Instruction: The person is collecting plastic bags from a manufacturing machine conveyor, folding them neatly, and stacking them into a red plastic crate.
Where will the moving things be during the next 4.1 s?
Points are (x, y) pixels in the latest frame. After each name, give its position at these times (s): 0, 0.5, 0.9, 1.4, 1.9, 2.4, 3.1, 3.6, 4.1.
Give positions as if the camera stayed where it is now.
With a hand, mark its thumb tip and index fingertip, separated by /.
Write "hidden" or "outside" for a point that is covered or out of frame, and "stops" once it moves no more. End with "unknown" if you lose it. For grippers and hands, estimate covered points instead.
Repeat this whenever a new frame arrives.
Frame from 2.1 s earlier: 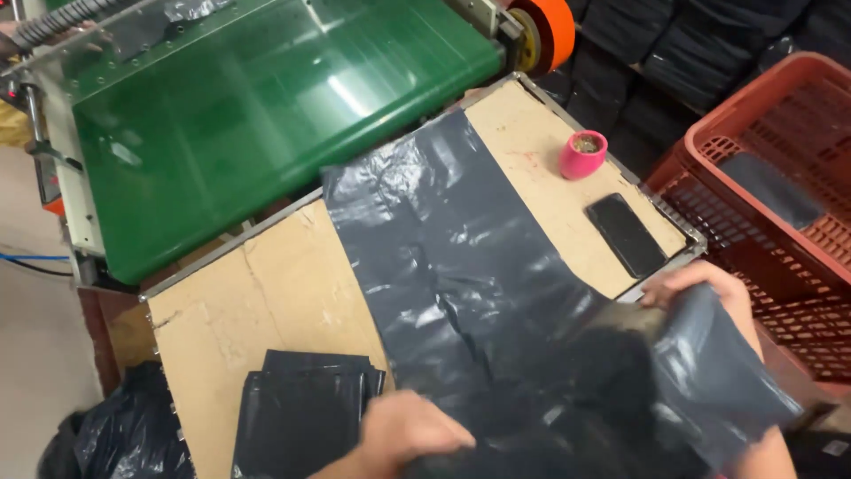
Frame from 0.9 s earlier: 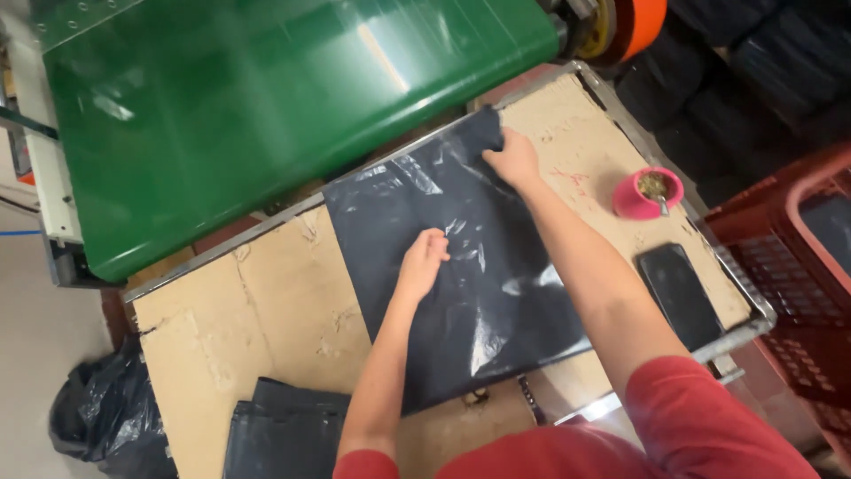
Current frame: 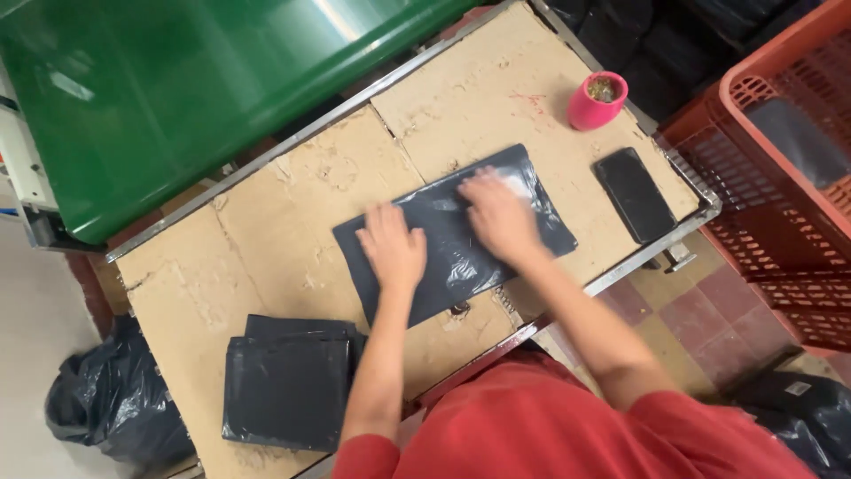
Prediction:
black plastic bag: (452, 239) (447, 237) (495, 256) (520, 229) (535, 231) (487, 256) (307, 355) (289, 380) (278, 383)
black plastic bag: (290, 383) (290, 383) (290, 383) (290, 383) (290, 383) (309, 358) (293, 380) hidden hidden
left hand: (414, 234)/(395, 210) (433, 316)/(409, 280) (479, 266)/(481, 266) (466, 210)/(448, 214) (482, 252)/(465, 247) (212, 404)/(212, 405) (219, 432)/(258, 388) (211, 403)/(208, 400) (261, 381)/(213, 379)
right hand: (476, 213)/(465, 195) (481, 218)/(489, 181) (506, 326)/(491, 313) (563, 267)/(552, 269) (551, 220)/(567, 205) (527, 241)/(523, 237) (337, 347)/(336, 330) (329, 369)/(332, 363) (332, 471)/(295, 455)

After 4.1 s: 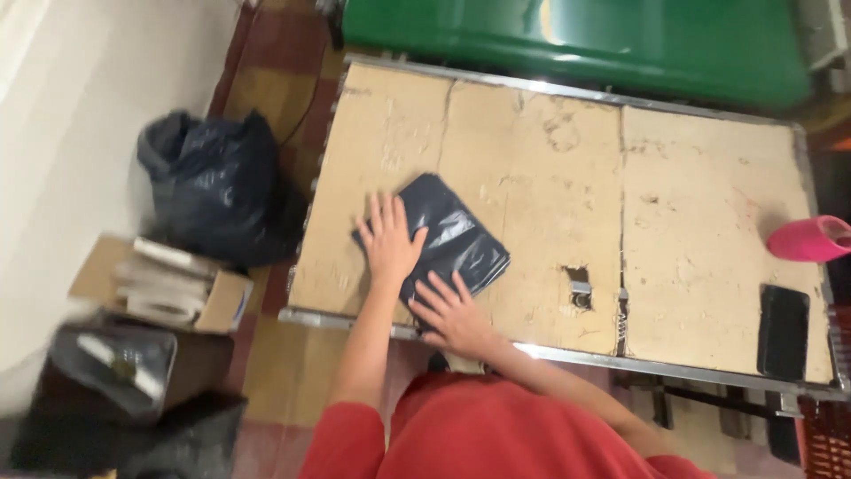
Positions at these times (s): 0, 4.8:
left hand: (425, 230)/(397, 200) (432, 216)/(425, 212)
right hand: (421, 339)/(408, 303) (625, 257)/(638, 259)

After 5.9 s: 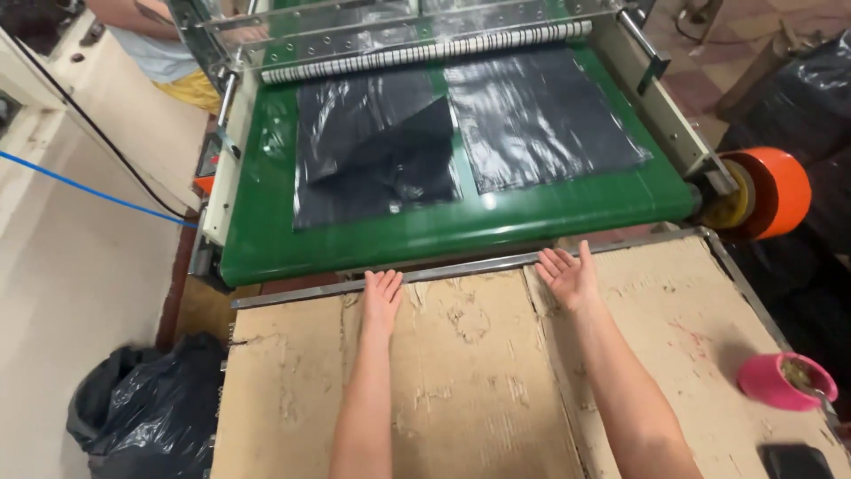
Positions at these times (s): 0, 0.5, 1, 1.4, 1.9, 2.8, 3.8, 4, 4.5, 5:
black plastic bag: (376, 144) (300, 279) outside outside outside outside outside outside outside outside
black plastic bag: (539, 117) (568, 200) (583, 259) stops
left hand: (367, 271)/(385, 271) (353, 320)/(350, 320) outside outside/(428, 467) (423, 472)/(396, 434) outside outside outside outside outside
right hand: (585, 238)/(558, 251) (571, 315)/(551, 321) (504, 466)/(497, 459) (512, 475)/(511, 462) outside outside/(458, 471) outside/(480, 460) outside outside outside

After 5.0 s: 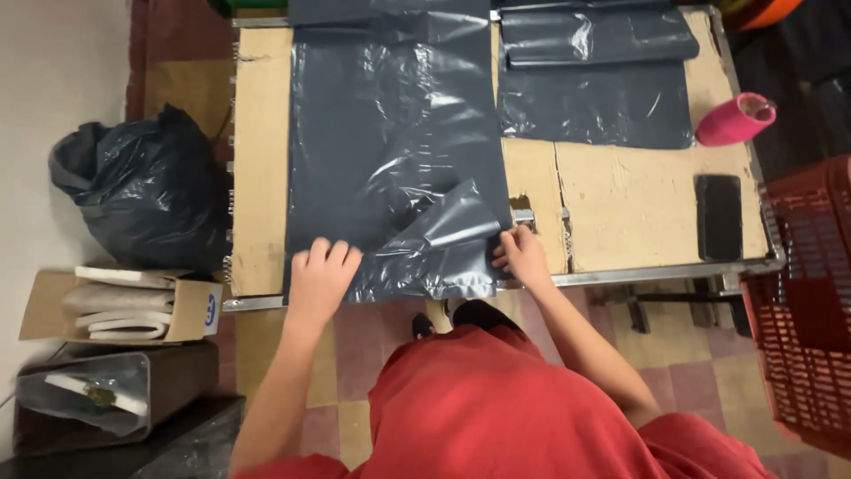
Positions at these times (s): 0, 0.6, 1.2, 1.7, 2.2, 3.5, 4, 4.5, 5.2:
black plastic bag: (395, 140) (396, 138) (399, 123) (399, 115) (451, 206) (432, 181) (420, 196) (418, 192) (444, 210)
left hand: (349, 256)/(349, 260) (370, 304)/(362, 285) (373, 289)/(352, 273) (351, 272)/(338, 253) unknown
right hand: (502, 232)/(503, 237) (488, 227)/(505, 219) (476, 240)/(501, 223) (474, 181)/(485, 153) (620, 300)/(600, 283) (467, 81)/(460, 68) (467, 199)/(464, 161) (450, 178)/(454, 138) (489, 232)/(477, 237)

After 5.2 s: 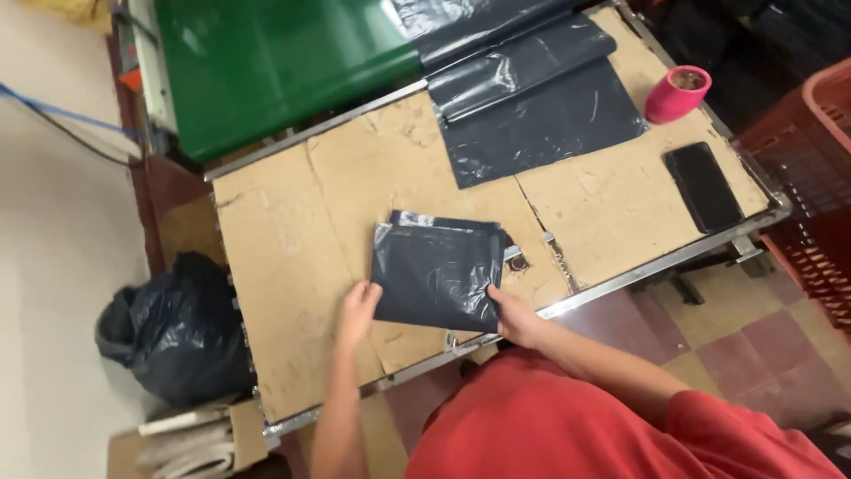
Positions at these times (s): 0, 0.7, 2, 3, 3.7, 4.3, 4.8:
black plastic bag: (437, 273) (351, 290) stops
black plastic bag: (525, 73) (508, 73) (516, 206) (501, 205) (514, 230) (539, 240) (578, 237)
left hand: (365, 283)/(370, 286) (479, 177)/(467, 142) (403, 119)/(420, 110) (498, 141)/(507, 149) (436, 204)/(419, 202) (558, 262)/(544, 265) (546, 195)/(525, 199)
right hand: (482, 285)/(474, 292) (504, 161)/(510, 153) (634, 106)/(637, 100) (555, 76)/(563, 61) (627, 234)/(619, 222) (539, 291)/(533, 278) (627, 245)/(606, 256)

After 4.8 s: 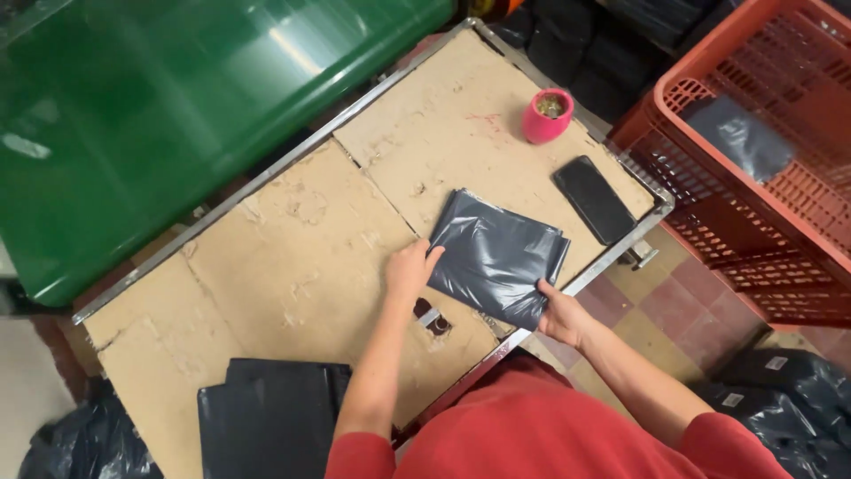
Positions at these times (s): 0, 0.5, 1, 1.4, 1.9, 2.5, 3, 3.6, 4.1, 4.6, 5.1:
black plastic bag: (270, 423) (270, 423) (270, 423) (264, 459) hidden hidden hidden hidden hidden hidden hidden
black plastic bag: (497, 258) (500, 286) (448, 295) (303, 399) (265, 444) (270, 439) (395, 423) outside (699, 160) hidden hidden
black plastic bag: hidden hidden hidden hidden hidden hidden hidden hidden hidden (87, 72) (139, 209)
black plastic bag: hidden hidden hidden hidden hidden hidden hidden hidden hidden outside (306, 67)
left hand: (445, 252)/(427, 258) (449, 281)/(442, 281) (190, 470)/(172, 475) (205, 440)/(199, 439) (195, 473)/outside (224, 420)/(186, 422) (368, 439)/(360, 420) (545, 333)/(528, 315) (466, 326)/(456, 312) (242, 256)/(260, 249) (212, 302)/(226, 310)
right hand: (535, 278)/(521, 290) (512, 252)/(515, 219) (465, 280)/(472, 257) (329, 362)/(337, 358) (271, 422)/(271, 393) outside (423, 386)/(410, 362) outside (726, 172)/(716, 185) (430, 174)/(417, 172) (399, 152)/(405, 156)

